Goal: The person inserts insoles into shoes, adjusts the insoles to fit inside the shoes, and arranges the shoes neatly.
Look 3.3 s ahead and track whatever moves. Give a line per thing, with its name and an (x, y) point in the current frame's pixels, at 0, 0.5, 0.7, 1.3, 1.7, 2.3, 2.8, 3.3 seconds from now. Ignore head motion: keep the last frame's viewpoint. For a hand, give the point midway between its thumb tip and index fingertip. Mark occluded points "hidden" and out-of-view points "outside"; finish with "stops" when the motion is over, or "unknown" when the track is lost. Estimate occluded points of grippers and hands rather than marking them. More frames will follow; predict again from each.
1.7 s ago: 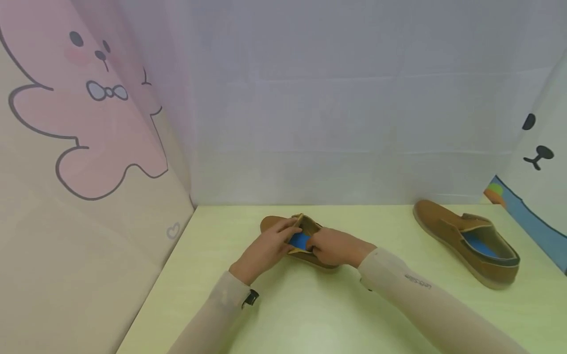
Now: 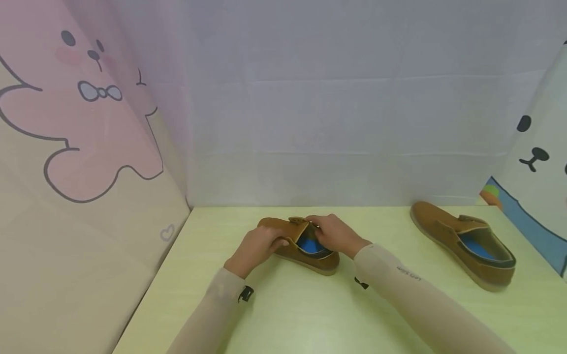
brown slip-on shoe with blue insole: (298, 244) (299, 243) (298, 243) (298, 244) (298, 244) (332, 240) (374, 236) (399, 240)
left hand: (287, 244) (276, 237) (271, 242) (278, 262) (278, 261) (273, 257) stops
right hand: (308, 225) (310, 238) (310, 241) (309, 246) (308, 245) (345, 243) (388, 240) (411, 241)

